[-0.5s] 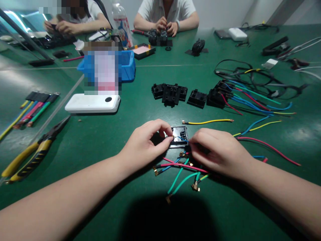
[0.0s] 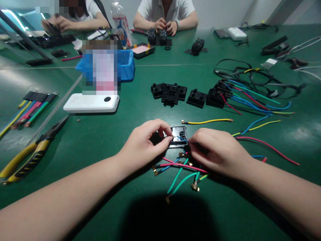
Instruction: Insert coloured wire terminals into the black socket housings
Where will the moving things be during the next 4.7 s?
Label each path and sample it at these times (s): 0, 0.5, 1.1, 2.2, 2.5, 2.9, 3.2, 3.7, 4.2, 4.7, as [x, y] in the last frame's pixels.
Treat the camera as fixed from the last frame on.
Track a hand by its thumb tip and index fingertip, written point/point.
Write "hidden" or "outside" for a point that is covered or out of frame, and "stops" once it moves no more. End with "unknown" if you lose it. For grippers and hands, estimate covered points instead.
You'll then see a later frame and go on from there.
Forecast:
left hand: [169, 138]/[171, 136] [169, 138]/[170, 136] [170, 139]/[171, 137] [170, 142]/[173, 139] [168, 142]/[171, 137] [168, 143]/[172, 140] [170, 144]/[172, 140] [168, 143]/[171, 140] [168, 143]/[171, 140] [172, 145]/[174, 139]
right hand: [193, 147]/[192, 151] [192, 147]/[192, 152] [193, 146]/[192, 150] [192, 146]/[185, 144] [192, 148]/[186, 146] [193, 147]/[185, 143] [192, 147]/[183, 140] [193, 146]/[182, 140] [193, 146]/[186, 143] [193, 144]/[187, 141]

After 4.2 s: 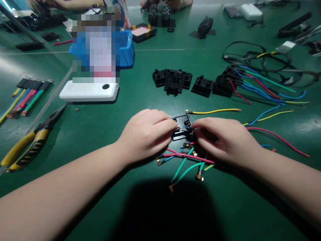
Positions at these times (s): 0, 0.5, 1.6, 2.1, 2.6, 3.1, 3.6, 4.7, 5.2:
left hand: [172, 132]/[175, 129] [176, 134]/[178, 128] [171, 133]/[175, 133] [172, 135]/[176, 134] [173, 135]/[176, 135] [172, 136]/[176, 136] [169, 137]/[179, 135] [175, 133]/[179, 125] [175, 133]/[180, 129]
right hand: [198, 136]/[191, 133] [198, 134]/[192, 130] [198, 133]/[193, 132] [198, 134]/[193, 135] [198, 134]/[193, 134] [198, 134]/[193, 136] [198, 135]/[193, 136] [199, 134]/[193, 135] [197, 138]/[192, 140]

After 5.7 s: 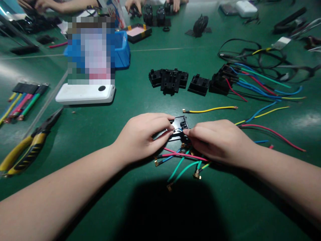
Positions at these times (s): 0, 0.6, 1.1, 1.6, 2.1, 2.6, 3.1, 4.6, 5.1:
blue wire with brass terminal: [182, 132] [184, 138] [184, 136] [184, 134] [184, 133] [184, 134] [179, 137] [180, 138] [184, 134]
left hand: [171, 134]/[172, 132] [172, 135]/[172, 134] [173, 135]/[176, 128] [172, 130]/[175, 122] [171, 130]/[177, 122] [174, 137]/[175, 122] [170, 138]/[177, 120] [165, 138]/[179, 122] [172, 135]/[177, 119]
right hand: [192, 140]/[189, 142] [192, 142]/[178, 133] [194, 134]/[183, 123] [191, 134]/[183, 127] [191, 135]/[182, 127] [189, 134]/[181, 119] [188, 136]/[178, 118] [189, 137]/[180, 122] [193, 129]/[186, 118]

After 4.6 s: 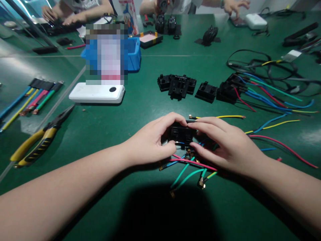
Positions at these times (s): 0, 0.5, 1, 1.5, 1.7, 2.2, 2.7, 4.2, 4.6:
blue wire with brass terminal: [187, 144] [191, 140] [190, 137] [189, 137] [190, 136] [189, 138] [189, 134] [188, 137] [189, 137]
left hand: [172, 142]/[187, 128] [179, 140]/[185, 125] [180, 140]/[181, 126] [180, 139]/[181, 126] [181, 140]/[181, 126] [181, 138]/[181, 126] [184, 131]/[183, 125] [177, 137]/[181, 134] [176, 136]/[181, 134]
right hand: [196, 144]/[187, 127] [200, 136]/[193, 125] [199, 139]/[195, 136] [198, 141]/[193, 136] [198, 141]/[194, 138] [199, 141]/[195, 140] [199, 140]/[193, 138] [195, 141]/[198, 144] [197, 141]/[198, 144]

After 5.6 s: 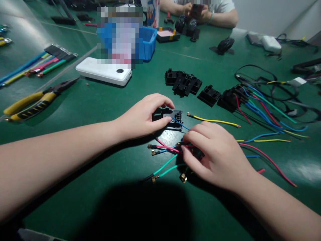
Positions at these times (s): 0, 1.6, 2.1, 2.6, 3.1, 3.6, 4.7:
black socket housing: [173, 120] [177, 124] [179, 126] stops
blue wire with brass terminal: [186, 128] [187, 133] [191, 140] [190, 138] [190, 138] [191, 139] [192, 139]
long red wire with brass terminal: [243, 145] [242, 144] [262, 113] [308, 119] [236, 136] [217, 112] [225, 122]
yellow wire with brass terminal: [213, 121] [213, 121] [213, 121] [213, 121] [212, 143] [226, 154] [226, 154]
left hand: [170, 119]/[174, 110] [172, 126]/[175, 115] [172, 129]/[176, 118] [173, 125]/[176, 117] stops
right hand: [185, 146]/[187, 149] [196, 130]/[186, 122] [261, 110]/[272, 75] [273, 111]/[268, 90] [210, 122]/[209, 125] [223, 115]/[219, 115] [208, 122]/[194, 121]

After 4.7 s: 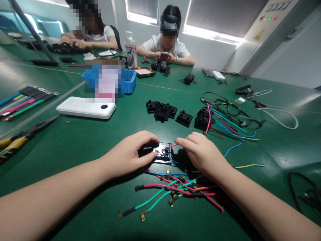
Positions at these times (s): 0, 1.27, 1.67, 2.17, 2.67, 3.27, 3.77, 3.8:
long red wire with brass terminal: [201, 139] [199, 132] [202, 141] [200, 144] [200, 145] [197, 147] stops
right hand: [186, 145]/[175, 145] [197, 129]/[192, 131] [194, 134]/[193, 132] [184, 138]/[180, 138] [182, 144]/[178, 148] [180, 145]/[178, 150] stops

